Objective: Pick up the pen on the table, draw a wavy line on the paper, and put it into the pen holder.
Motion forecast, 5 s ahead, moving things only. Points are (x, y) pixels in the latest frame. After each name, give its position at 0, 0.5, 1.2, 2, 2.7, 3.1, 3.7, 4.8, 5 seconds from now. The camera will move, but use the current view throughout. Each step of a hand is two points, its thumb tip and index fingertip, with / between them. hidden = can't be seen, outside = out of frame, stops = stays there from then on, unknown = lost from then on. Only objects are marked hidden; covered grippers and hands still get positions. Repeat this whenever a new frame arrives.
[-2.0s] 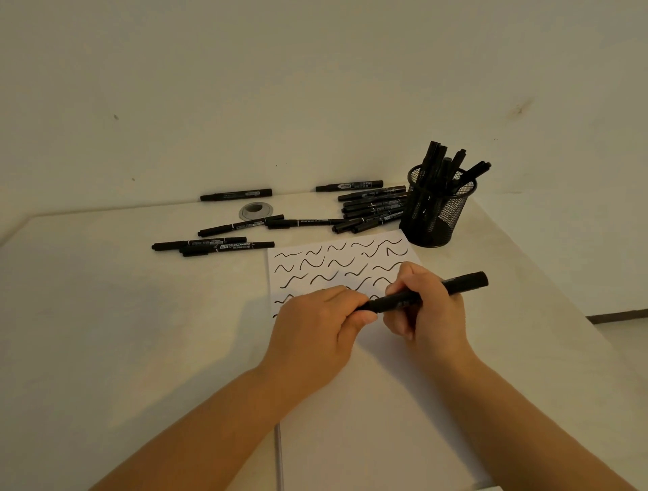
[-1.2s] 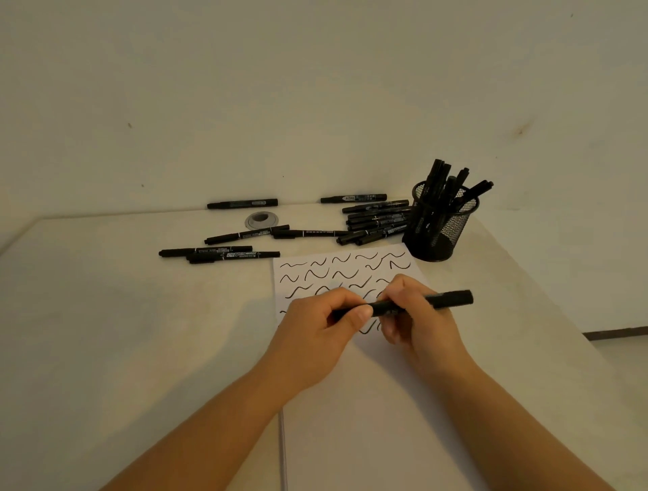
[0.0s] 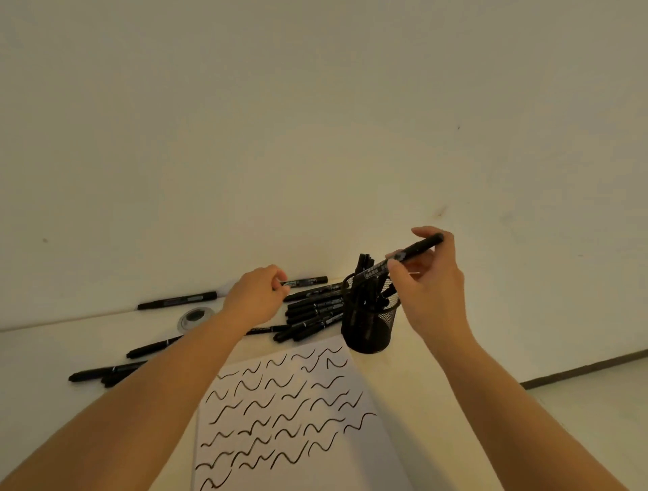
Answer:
thick black marker: (397, 258) (390, 276) (388, 293) hidden hidden hidden hidden hidden hidden
thick black marker: (315, 292) (319, 290) (301, 289) (299, 430) outside outside (273, 474) (283, 460) (279, 459)
left hand: (286, 283)/(286, 277) (297, 293)/(297, 291) (276, 296)/(274, 297) (246, 434)/(257, 458) outside outside (162, 446)/(171, 478) (197, 455)/(207, 456) (204, 467)/(214, 456)
right hand: (391, 258)/(409, 233) (383, 271)/(385, 272) (379, 288)/(389, 265) (272, 403)/(261, 436) (253, 464)/outside (240, 483)/outside (241, 473)/(240, 466) (260, 445)/(261, 456) (263, 440)/(258, 462)

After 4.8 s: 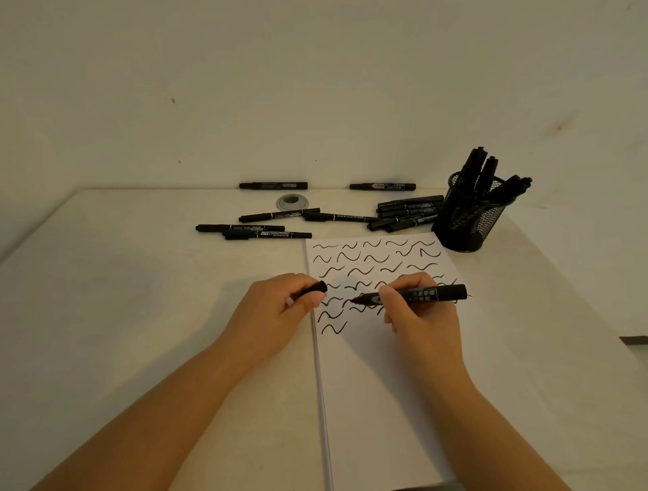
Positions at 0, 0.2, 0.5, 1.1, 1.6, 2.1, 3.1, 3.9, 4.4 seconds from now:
thick black marker: (409, 296) (409, 292) (402, 293) (392, 310) (401, 318) (404, 336) (380, 268) (524, 150) (502, 180)
left hand: (320, 290)/(327, 294) (325, 300)/(331, 296) (332, 304)/(337, 297) (349, 310)/(351, 303) (357, 314)/(353, 330) (350, 332)/(359, 355) (383, 264)/(376, 263) (357, 184)/(359, 175) (365, 187)/(358, 185)
right hand: (380, 288)/(385, 293) (385, 283)/(387, 293) (384, 281)/(382, 294) (383, 292)/(369, 313) (386, 299)/(377, 321) (381, 317)/(373, 345) (370, 278)/(364, 263) (512, 155)/(560, 95) (494, 178)/(504, 153)

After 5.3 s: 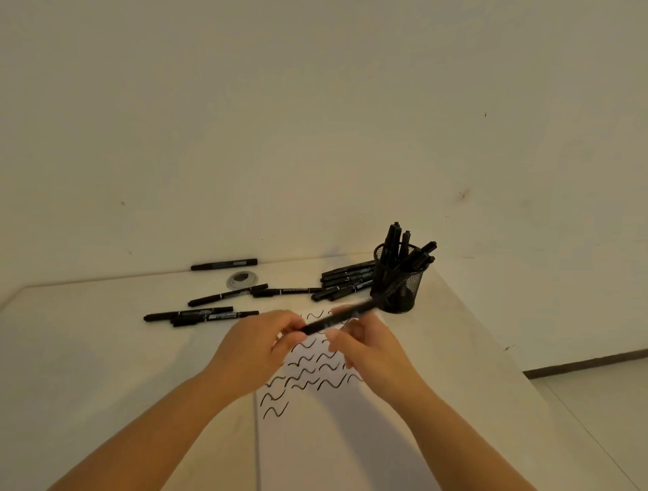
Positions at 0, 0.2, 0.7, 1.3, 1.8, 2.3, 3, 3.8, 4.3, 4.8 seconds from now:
thick black marker: (338, 318) (339, 369) (327, 415) (361, 371) (338, 387) (370, 368) (341, 385) (342, 408) (345, 418) (342, 413)
left hand: (306, 327)/(310, 323) (292, 379)/(295, 374) (278, 444)/(272, 436) (241, 392)/(247, 405) (256, 381)/(266, 383) (265, 390)/(272, 386) (282, 408)/(283, 406) (291, 421)/(291, 421) (293, 432)/(301, 455) (290, 420)/(301, 430)
right hand: (324, 331)/(328, 318) (316, 353)/(305, 376) (304, 404)/(286, 436) (330, 375)/(323, 373) (310, 391)/(307, 396) (344, 365)/(345, 371) (336, 383)/(319, 393) (334, 392)/(318, 417) (333, 401)/(318, 428) (329, 397)/(308, 422)

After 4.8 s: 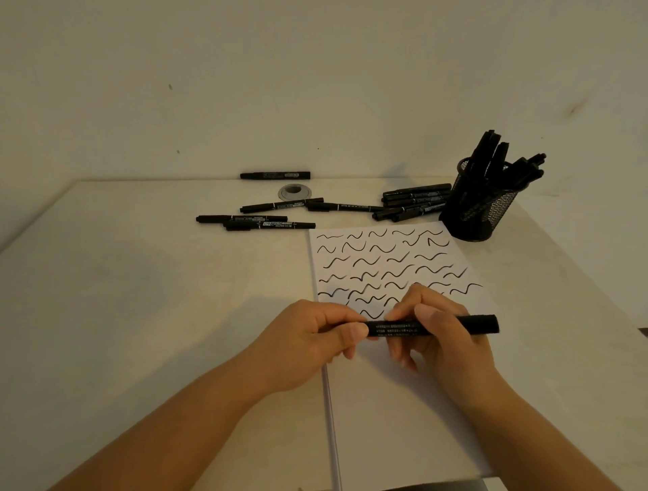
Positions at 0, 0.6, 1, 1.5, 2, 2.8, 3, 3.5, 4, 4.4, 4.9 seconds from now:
thick black marker: (422, 327) (385, 289) (436, 210) (539, 134) (509, 167) hidden hidden hidden hidden hidden hidden
thick black marker: (416, 190) (416, 190) (416, 190) (416, 190) (413, 190) (414, 192) (453, 271) (454, 324) (518, 299) (459, 291) (472, 295)
left hand: (366, 325)/(379, 336) (374, 276)/(361, 298) (429, 204)/(400, 230) (392, 178)/(386, 178) (396, 189)/(391, 188) (380, 215)/(383, 209) (399, 278)/(406, 276) (410, 344)/(392, 342) (318, 299)/(332, 324) (353, 287)/(360, 295) (349, 289)/(356, 294)
right hand: (411, 308)/(389, 329) (393, 291)/(383, 285) (429, 223)/(426, 208) (535, 129)/(562, 103) (495, 172)/(504, 141) (427, 230)/(422, 224) (416, 250)/(408, 269) (416, 301)/(412, 335) (472, 285)/(478, 297) (433, 289)/(430, 293) (444, 297)/(446, 304)

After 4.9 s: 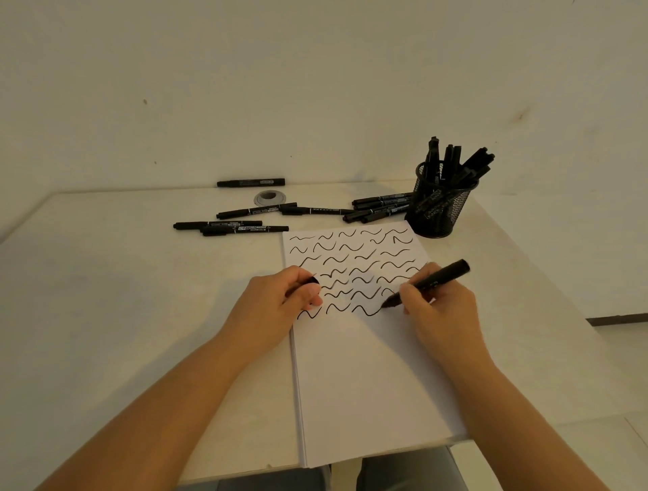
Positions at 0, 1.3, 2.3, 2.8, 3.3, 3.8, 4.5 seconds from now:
thick black marker: (426, 284) (373, 283) (387, 283) (321, 263) (420, 170) (478, 137) (443, 163)
thick black marker: (251, 182) (251, 182) (251, 182) (251, 182) (259, 182) (255, 188) (266, 184)
left hand: (316, 284)/(322, 288) (335, 292)/(339, 291) (342, 295)/(351, 299) (314, 251)/(316, 253) (271, 181)/(269, 174) (255, 186)/(259, 170) (273, 176)/(270, 174)
right hand: (402, 287)/(404, 293) (367, 263)/(364, 284) (374, 270)/(367, 292) (329, 283)/(324, 275) (408, 168)/(418, 156) (469, 140)/(521, 84) (438, 167)/(448, 134)

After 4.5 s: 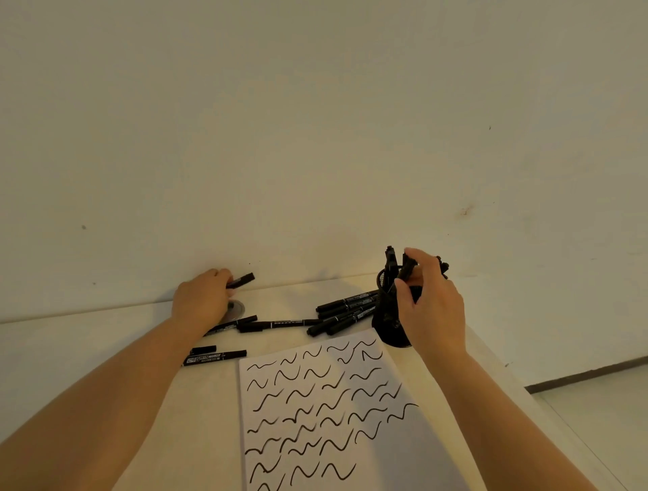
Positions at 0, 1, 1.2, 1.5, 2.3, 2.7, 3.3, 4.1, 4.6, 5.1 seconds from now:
thick black marker: (225, 286) (341, 372) (332, 420) (340, 444) outside (472, 442) (418, 447) (401, 414) (377, 435) (357, 473)
left hand: (230, 284)/(227, 281) (331, 369)/(331, 370) (332, 407)/(333, 409) (305, 442)/(314, 426) outside (275, 470)/outside (292, 445)/(297, 460) (294, 446)/(301, 461) (297, 461)/(308, 464) (306, 478)/(313, 479)
right hand: (397, 281)/(403, 251) (361, 344)/(352, 364) (352, 375)/(339, 396) (381, 386)/(371, 419) (364, 450)/(385, 467) (428, 383)/(448, 420) (389, 427)/(392, 440) (383, 377)/(380, 389) (370, 396)/(359, 418) (352, 433)/(349, 456)

